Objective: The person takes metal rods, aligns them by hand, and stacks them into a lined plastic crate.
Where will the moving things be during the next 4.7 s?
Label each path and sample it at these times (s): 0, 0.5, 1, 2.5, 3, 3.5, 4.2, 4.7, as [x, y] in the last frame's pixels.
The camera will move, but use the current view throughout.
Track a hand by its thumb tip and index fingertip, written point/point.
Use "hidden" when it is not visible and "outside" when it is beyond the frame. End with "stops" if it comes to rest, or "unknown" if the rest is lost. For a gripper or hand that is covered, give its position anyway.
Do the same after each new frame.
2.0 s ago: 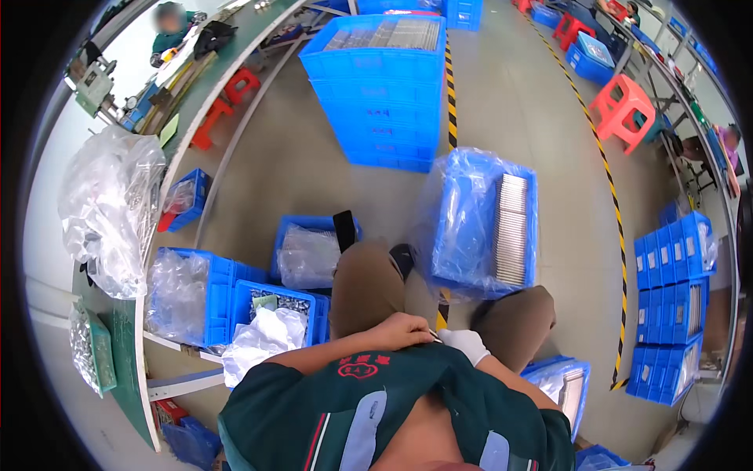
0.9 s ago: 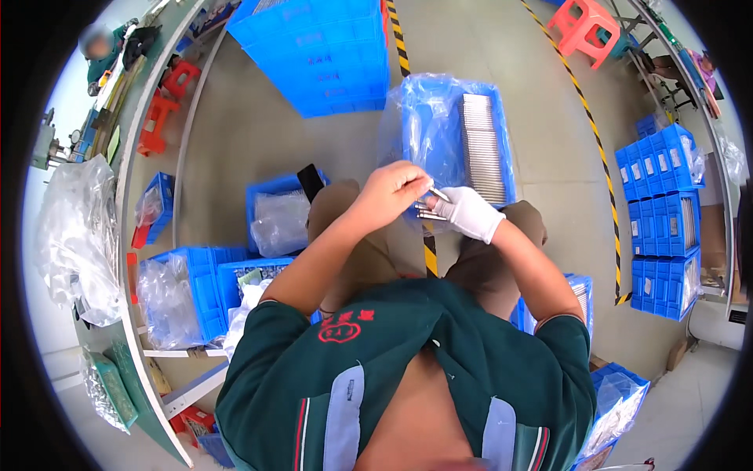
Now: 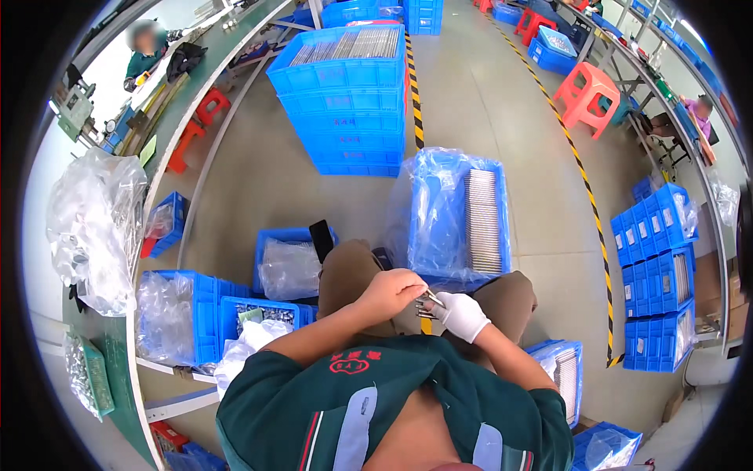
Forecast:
bunch of metal rods: [429, 305] [428, 313] [427, 321] [433, 303] [433, 277] [443, 273] [454, 235] [471, 198]
left hand: [421, 288]/[421, 287] [423, 301]/[429, 300] [422, 307]/[427, 309] [401, 272]/[402, 274] [427, 275]/[440, 273] [433, 256]/[435, 265] [455, 193]/[448, 191] [444, 185]/[448, 195]
right hand: [428, 305]/[437, 309] [426, 310]/[433, 310] [422, 319]/[435, 318] [430, 304]/[425, 319] [421, 278]/[432, 266] [453, 256]/[443, 266] [444, 223]/[446, 231] [469, 198]/[464, 209]

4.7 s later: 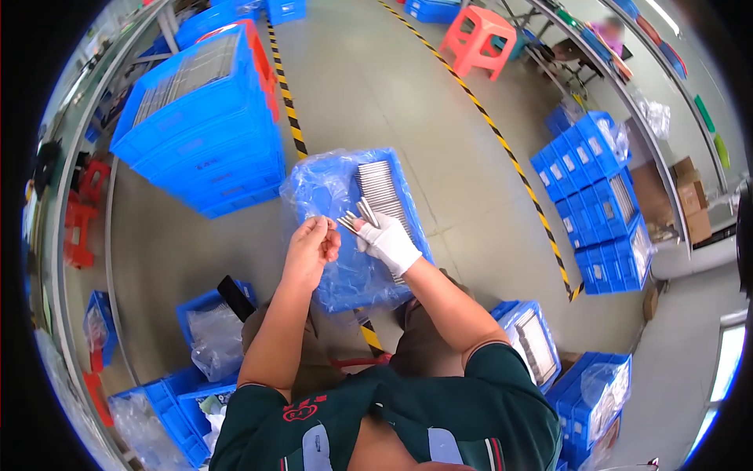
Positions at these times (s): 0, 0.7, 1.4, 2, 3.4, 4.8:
bunch of metal rods: [360, 219] [358, 220] [345, 228] [344, 230] [354, 243] [352, 254]
left hand: [323, 218]/[331, 226] [327, 219]/[337, 228] [322, 233]/[325, 236] [322, 232]/[326, 233] [336, 240]/[337, 239] [336, 235]/[339, 237]
right hand: [357, 221]/[356, 233] [352, 229]/[356, 230] [340, 234]/[349, 229] [341, 234]/[347, 232] [347, 244]/[355, 245] [344, 244]/[348, 255]

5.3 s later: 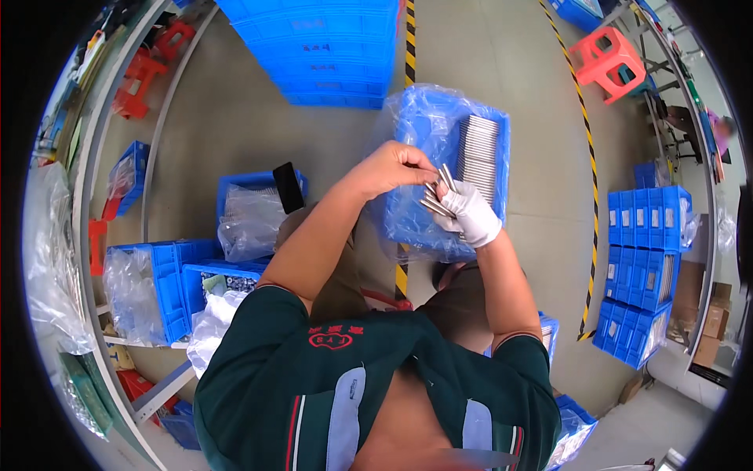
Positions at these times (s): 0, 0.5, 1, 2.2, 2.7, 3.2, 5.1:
bunch of metal rods: [441, 197] [436, 203] [434, 211] [411, 217] [458, 151] [484, 147] [483, 141]
left hand: [433, 180]/[436, 177] [434, 184]/[435, 184] [432, 182]/[433, 181] [438, 177]/[438, 186] [417, 149]/[421, 163] [416, 152]/[423, 165] [411, 149]/[417, 161]
right hand: [443, 184]/[433, 201] [436, 193]/[435, 215] [432, 201]/[436, 221] [399, 226]/[408, 227] [451, 155]/[457, 153] [467, 162]/[478, 148] [465, 156]/[481, 139]

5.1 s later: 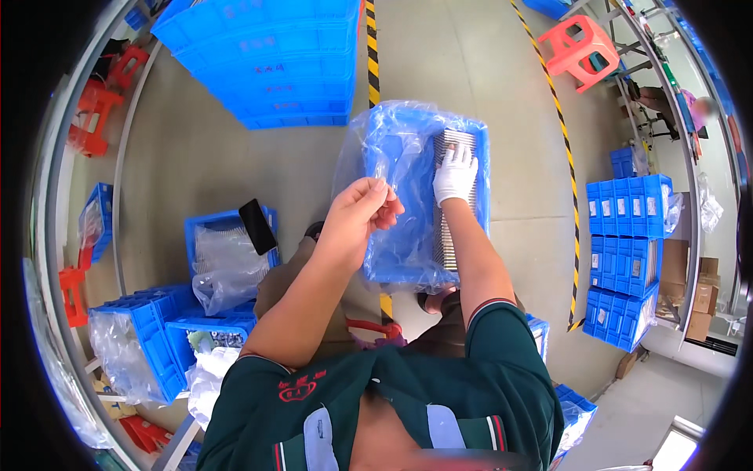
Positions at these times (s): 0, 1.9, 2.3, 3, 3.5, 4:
white liner sheet: hidden [526, 389] [525, 372] [516, 369] stops
left hand: [383, 183]/[391, 197] [392, 210]/[389, 220] [360, 245]/[357, 255] [345, 272]/[343, 283] [353, 275]/[350, 286] [362, 266]/[360, 275]
right hand: [437, 164]/[454, 144] [496, 371]/[492, 369] [506, 357]/[510, 352] [483, 353]/[483, 351] [471, 350]/[470, 352] [491, 361]/[491, 362]

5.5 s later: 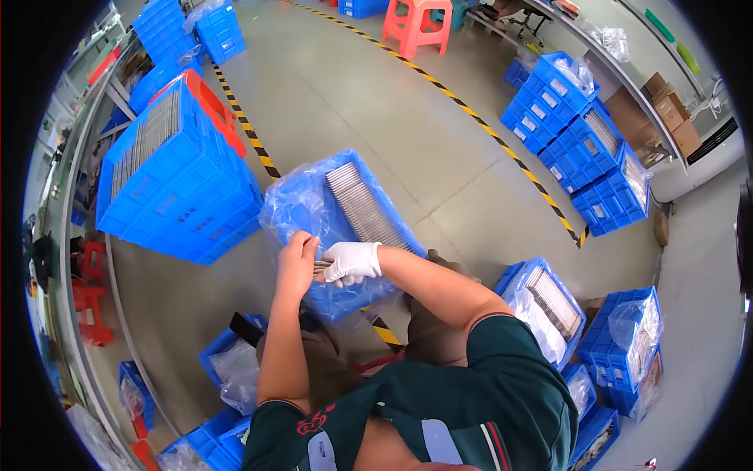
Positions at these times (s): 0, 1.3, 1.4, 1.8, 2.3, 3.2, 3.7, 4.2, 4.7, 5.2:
bunch of metal rods: [322, 270] [328, 221] [324, 225] [323, 229] [325, 233] [328, 233] [326, 234] [328, 243] [318, 253] [319, 258]
left hand: [315, 241]/[310, 243] [287, 227]/[294, 229] [290, 229]/[298, 234] [302, 237]/[306, 242] [295, 233]/[300, 239] [311, 240]/[313, 242] [308, 239]/[311, 240] [306, 240]/[308, 241] [299, 244]/[302, 243] [296, 242]/[301, 241]
right hand: [320, 281]/[326, 281] [328, 230]/[332, 237] [326, 232]/[330, 239] [327, 236]/[334, 238] [328, 238]/[334, 243] [330, 236]/[341, 238] [327, 237]/[338, 239] [327, 244]/[335, 245] [321, 253]/[335, 257] [320, 260]/[333, 259]

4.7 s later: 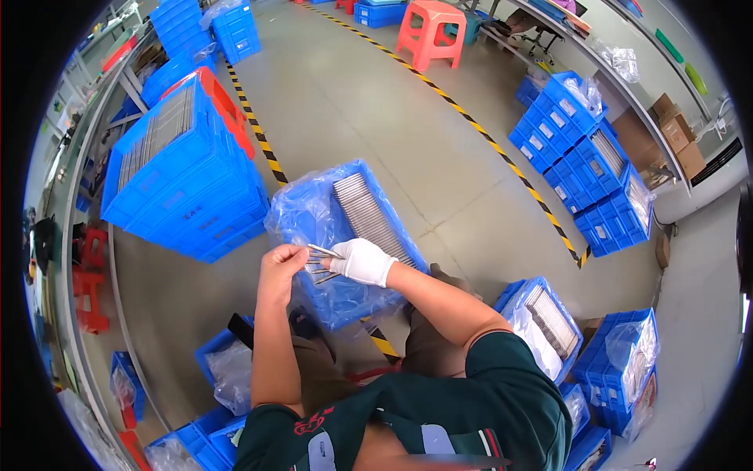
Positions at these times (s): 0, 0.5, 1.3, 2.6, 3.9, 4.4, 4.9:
bunch of metal rods: [324, 261] [323, 266] [321, 277] [322, 248] [334, 236] [326, 243] [320, 247]
left hand: [305, 251]/[308, 250] [302, 248]/[307, 248] [309, 259]/[311, 259] [317, 247]/[325, 244] [304, 239]/[311, 243] [300, 245]/[306, 247] [300, 245]/[305, 247]
right hand: [326, 262]/[340, 266] [325, 268]/[338, 268] [321, 279]/[333, 276] [315, 220]/[315, 237] [333, 246]/[338, 249] [328, 249]/[332, 249] [325, 253]/[334, 254]

